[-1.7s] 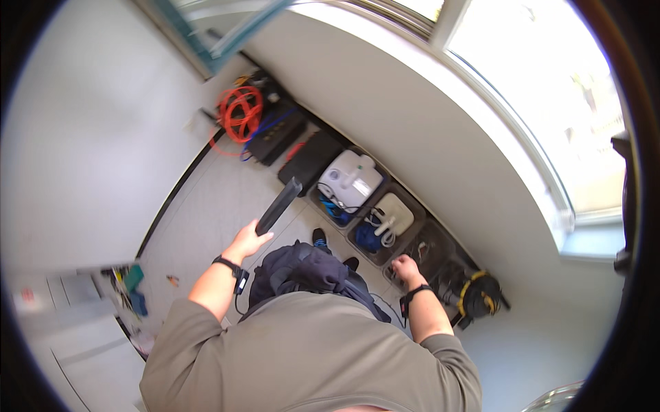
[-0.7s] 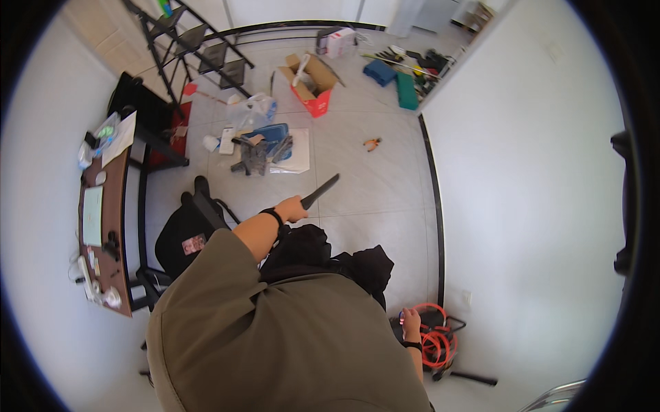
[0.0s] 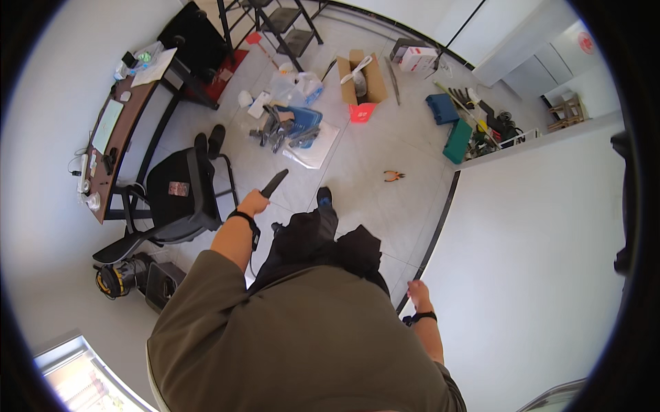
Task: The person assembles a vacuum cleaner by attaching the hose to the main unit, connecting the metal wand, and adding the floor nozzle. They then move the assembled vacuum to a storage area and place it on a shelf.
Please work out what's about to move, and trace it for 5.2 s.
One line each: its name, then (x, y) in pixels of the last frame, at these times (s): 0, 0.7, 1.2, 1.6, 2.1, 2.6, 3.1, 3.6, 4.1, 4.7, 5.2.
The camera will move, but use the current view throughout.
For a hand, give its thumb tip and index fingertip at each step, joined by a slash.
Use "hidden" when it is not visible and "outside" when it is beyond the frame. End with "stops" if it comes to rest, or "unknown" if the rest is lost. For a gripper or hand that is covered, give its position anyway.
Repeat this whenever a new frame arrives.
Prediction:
black vacuum crevice nozzle: (274, 183) (260, 143) (270, 155) (270, 155) (270, 155) hidden hidden hidden hidden hidden hidden
left hand: (268, 202)/(260, 197) (263, 148)/(249, 148) (310, 183)/(304, 182) (329, 161)/(320, 164) (356, 135)/(351, 139) (388, 76)/(384, 78) (406, 63)/(398, 60) (431, 45)/(431, 45) (446, 44)/(445, 43) (438, 29)/(438, 29) (465, 43)/(461, 42)
right hand: (409, 283)/(409, 286) (440, 230)/(441, 234) (450, 218)/(451, 222) (463, 192)/(465, 200) (472, 195)/(471, 198) (487, 166)/(486, 171) (479, 145)/(478, 151) (488, 143)/(486, 148) (487, 144)/(483, 148) (495, 117)/(494, 124) (505, 117)/(504, 120)

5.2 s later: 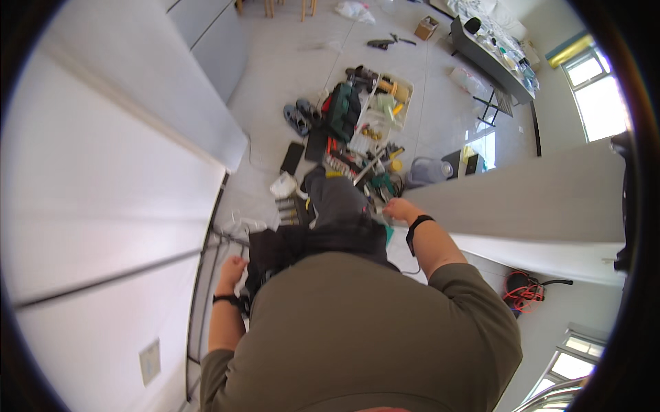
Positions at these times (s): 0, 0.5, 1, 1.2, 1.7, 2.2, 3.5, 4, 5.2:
clear vacuum nozzle with metal tube: (320, 46) (320, 46) (320, 46) (320, 46) (320, 46) (320, 46) (378, 2) outside outside
left hand: (245, 263)/(241, 265) (223, 142)/(220, 146) (255, 45)/(251, 47) (276, 28)/(274, 30) (264, 18)/(263, 20) (270, 16)/(264, 18) outside outside outside
right hand: (385, 215)/(385, 212) (354, 136)/(359, 142) (359, 107)/(359, 114) (357, 83)/(357, 88) (340, 22)/(343, 29) (325, 35)/(328, 40) outside/(367, 5) outside (299, 18)/(293, 26)

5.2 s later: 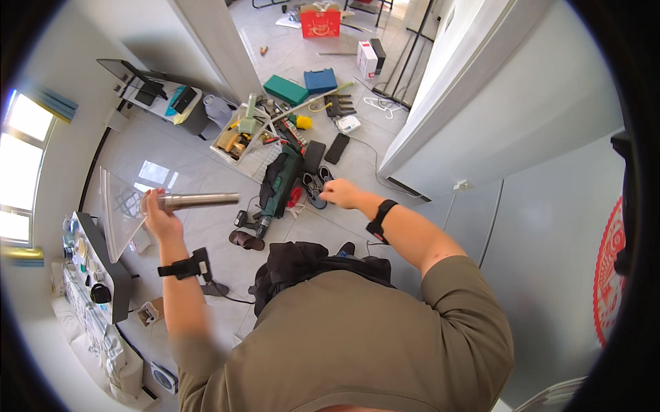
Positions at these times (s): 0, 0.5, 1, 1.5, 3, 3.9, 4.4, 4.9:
clear vacuum nozzle with metal tube: (160, 204) (234, 184) (267, 163) (281, 147) (268, 218) (279, 84) (268, 57) (262, 48)
left hand: (154, 193)/(153, 192) (237, 198)/(231, 195) (266, 170)/(258, 170) (282, 160)/(272, 161) (270, 228)/(258, 229) (276, 89)/(267, 91) (265, 60)/(257, 64) (262, 45)/(253, 52)
right hand: (320, 198)/(328, 198) (401, 199)/(407, 201) (374, 125)/(378, 128) (384, 111)/(389, 113) (360, 117)/(363, 117) (383, 78)/(387, 83) (366, 37)/(370, 41) (324, 26)/(328, 28)

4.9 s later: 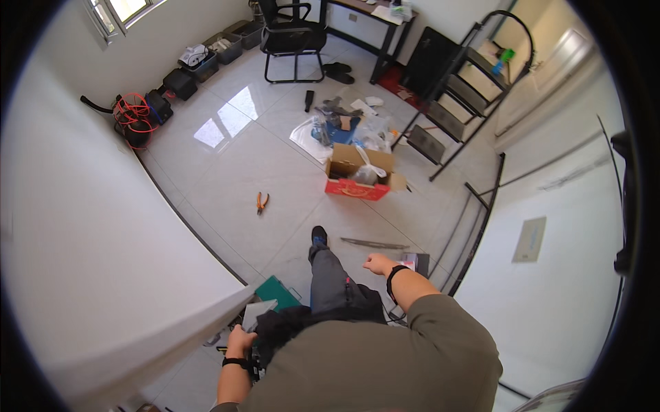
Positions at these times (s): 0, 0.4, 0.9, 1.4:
clear vacuum nozzle with metal tube: (255, 316) (223, 237) (205, 163) (195, 87)
left hand: (255, 325)/(241, 322) (223, 255)/(212, 250) (207, 176)/(197, 177) (187, 92)/(184, 90)
right hand: (362, 265)/(366, 263) (350, 213)/(355, 213) (334, 136)/(339, 141) (304, 101)/(309, 107)

